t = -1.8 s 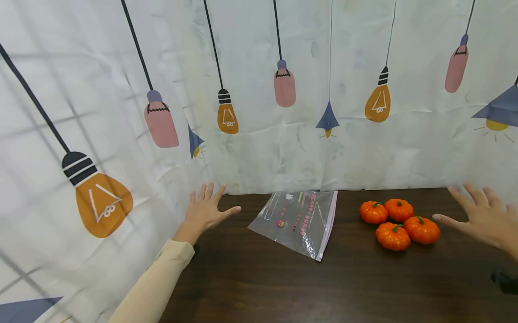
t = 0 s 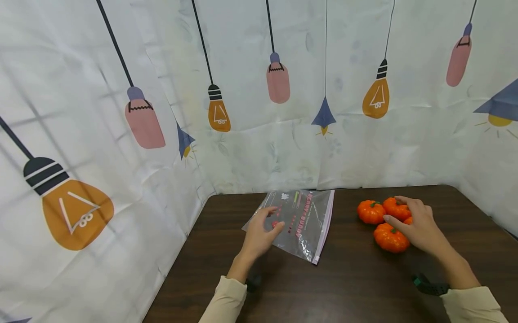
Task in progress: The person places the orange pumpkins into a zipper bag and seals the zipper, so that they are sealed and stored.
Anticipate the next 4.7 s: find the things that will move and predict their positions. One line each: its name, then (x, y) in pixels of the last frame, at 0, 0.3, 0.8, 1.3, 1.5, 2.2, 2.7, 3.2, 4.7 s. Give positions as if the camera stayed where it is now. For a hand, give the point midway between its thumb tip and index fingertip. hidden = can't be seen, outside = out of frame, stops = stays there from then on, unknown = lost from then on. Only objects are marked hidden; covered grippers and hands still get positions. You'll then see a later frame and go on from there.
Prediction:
left hand: (274, 217) (284, 221) (295, 230) (300, 240) (303, 242) (312, 248) (313, 249) (310, 249) (296, 246)
right hand: (387, 209) (382, 209) (383, 218) (387, 228) (387, 231) (381, 238) (379, 238) stops

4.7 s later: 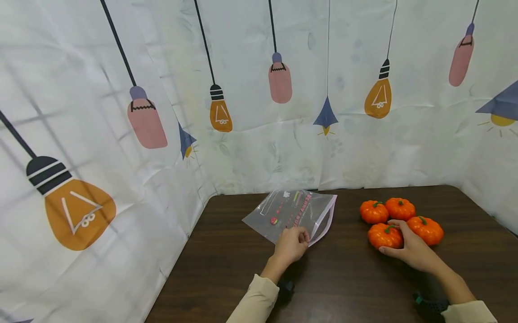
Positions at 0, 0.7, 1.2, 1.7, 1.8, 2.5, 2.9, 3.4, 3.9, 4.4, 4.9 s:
clear zipper bag: (291, 217) (291, 214) (290, 212) (291, 211) (291, 211) (294, 213) (297, 214) (304, 211) stops
small orange pumpkin: (384, 237) (372, 228) (359, 223) (347, 221) (343, 221) (336, 224) (335, 225) (334, 228) stops
left hand: (299, 246) (296, 238) (295, 235) (297, 233) (296, 234) (299, 238) (301, 240) (304, 239) (307, 241) (304, 245) (303, 233)
right hand: (379, 237) (366, 227) (354, 222) (341, 220) (337, 221) (330, 223) (329, 225) (328, 227) stops

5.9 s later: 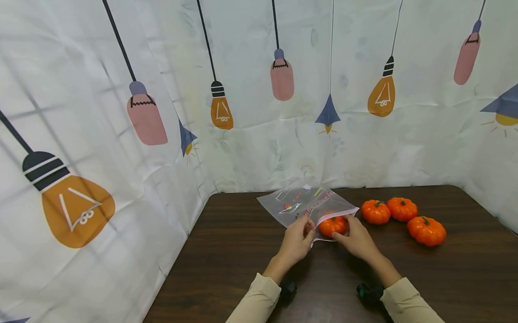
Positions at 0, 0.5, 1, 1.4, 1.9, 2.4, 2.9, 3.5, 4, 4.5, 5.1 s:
right hand: (332, 228) (336, 232) (335, 228) (351, 218) (377, 207) (373, 209) (367, 215) (367, 218) stops

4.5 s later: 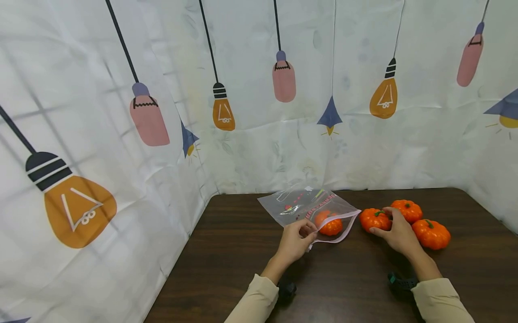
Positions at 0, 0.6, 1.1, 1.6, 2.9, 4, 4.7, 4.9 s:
small orange pumpkin: (374, 221) (374, 223) (376, 221) (375, 212) (351, 238) (331, 233) (327, 232) (325, 234)
right hand: (372, 222) (370, 224) (372, 222) (371, 212) (350, 238) (330, 233) (324, 232) (321, 233)

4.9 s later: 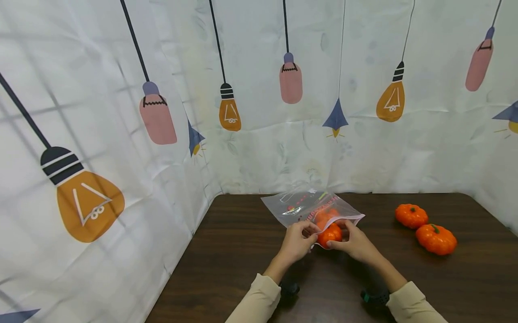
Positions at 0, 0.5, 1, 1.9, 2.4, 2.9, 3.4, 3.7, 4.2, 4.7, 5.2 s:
small orange pumpkin: (329, 236) (329, 235) (326, 234) (312, 224) stops
right hand: (325, 235) (326, 236) (327, 237) (320, 239) (328, 236) (357, 222) (400, 210) (413, 211) (425, 216) (432, 225) (436, 231)

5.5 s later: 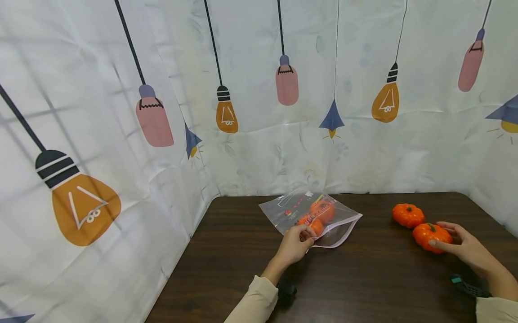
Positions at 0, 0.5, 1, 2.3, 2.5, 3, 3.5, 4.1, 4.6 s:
small orange pumpkin: (432, 238) (433, 238) (432, 237) (419, 224) (417, 223) (408, 221) (398, 222) (380, 227) (365, 233)
right hand: (432, 233) (434, 234) (433, 234) (418, 220) (417, 218) (409, 218) (397, 219) (378, 223) (362, 229)

